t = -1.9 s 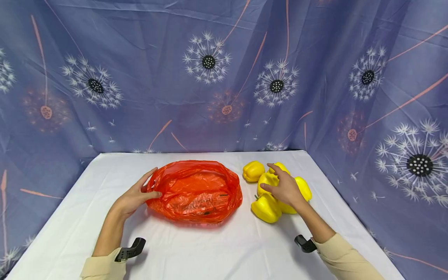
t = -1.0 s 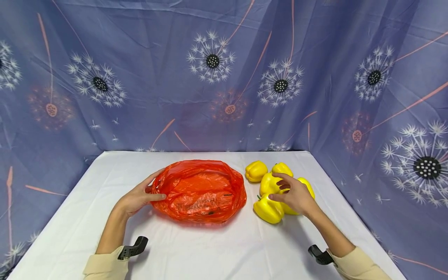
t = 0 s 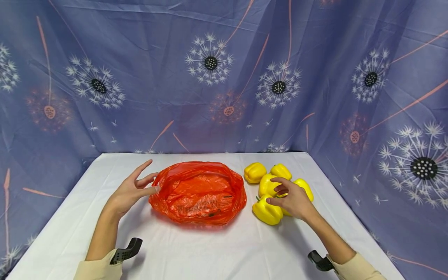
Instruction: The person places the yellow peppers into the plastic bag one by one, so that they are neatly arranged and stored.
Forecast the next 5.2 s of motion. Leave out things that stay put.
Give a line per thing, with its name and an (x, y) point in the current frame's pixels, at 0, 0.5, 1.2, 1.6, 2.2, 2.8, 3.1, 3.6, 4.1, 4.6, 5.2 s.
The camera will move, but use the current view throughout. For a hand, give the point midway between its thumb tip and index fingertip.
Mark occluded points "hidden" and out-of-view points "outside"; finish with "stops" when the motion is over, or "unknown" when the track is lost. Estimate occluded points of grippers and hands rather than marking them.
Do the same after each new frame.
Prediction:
yellow bell pepper: (267, 211) (267, 211) (267, 211) (266, 209) (265, 210) (263, 207) (261, 201) (252, 185) (237, 177) (217, 175) (198, 178)
left hand: (154, 175) (162, 185) (165, 190) (166, 191) (165, 191) (164, 191) stops
right hand: (270, 192) (268, 195) (266, 206) (267, 209) (267, 210) (265, 208) (262, 201) (254, 185) (238, 176) (217, 173) (195, 177)

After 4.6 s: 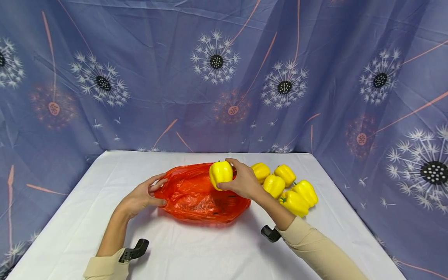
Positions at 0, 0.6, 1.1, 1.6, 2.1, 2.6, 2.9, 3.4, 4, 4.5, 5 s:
yellow bell pepper: (221, 175) (202, 178) (192, 181) (190, 179) stops
right hand: (221, 173) (199, 177) (191, 181) (188, 179) (187, 180) (188, 180) (189, 183) (190, 180) (190, 180) (194, 177) (206, 173)

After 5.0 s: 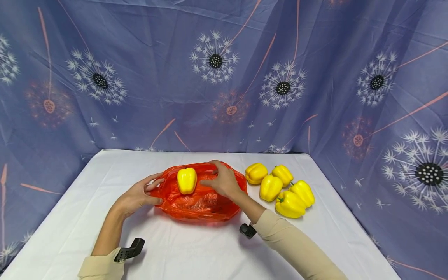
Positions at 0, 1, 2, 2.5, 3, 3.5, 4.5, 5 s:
right hand: (204, 173) (241, 172) (279, 182) (288, 193) (292, 201) (292, 204) (291, 203) (292, 199)

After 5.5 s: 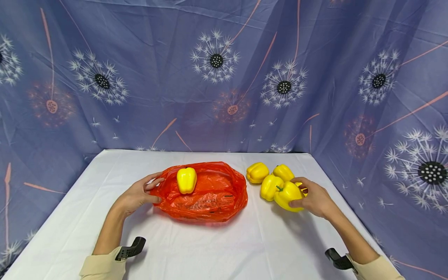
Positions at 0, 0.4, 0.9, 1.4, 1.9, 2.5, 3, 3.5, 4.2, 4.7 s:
yellow bell pepper: (288, 197) (278, 190) (265, 183) (241, 176) (221, 174) (211, 179) (209, 181) (209, 182) (206, 179) (205, 179)
right hand: (291, 195) (281, 186) (266, 178) (242, 171) (220, 168) (209, 174) (208, 177) (210, 182) (208, 178) (207, 177)

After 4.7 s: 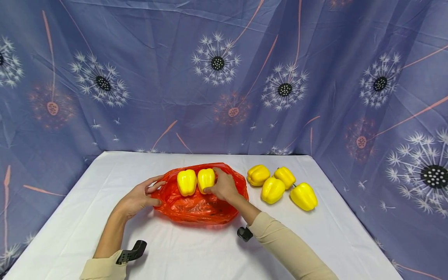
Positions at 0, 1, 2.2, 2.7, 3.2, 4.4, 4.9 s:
right hand: (207, 180) (207, 180) (230, 174) (259, 172) (276, 179) (275, 190) (275, 191)

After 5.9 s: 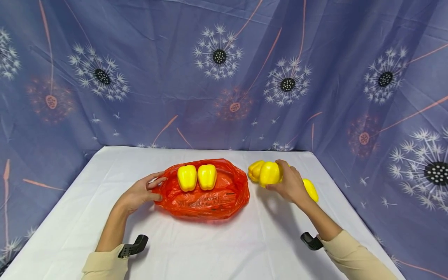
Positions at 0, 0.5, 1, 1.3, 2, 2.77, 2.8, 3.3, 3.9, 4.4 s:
yellow bell pepper: (270, 174) (250, 171) (229, 179) (225, 182) (225, 183) (225, 180) stops
right hand: (273, 174) (251, 172) (230, 179) (226, 182) (226, 183) (228, 179) stops

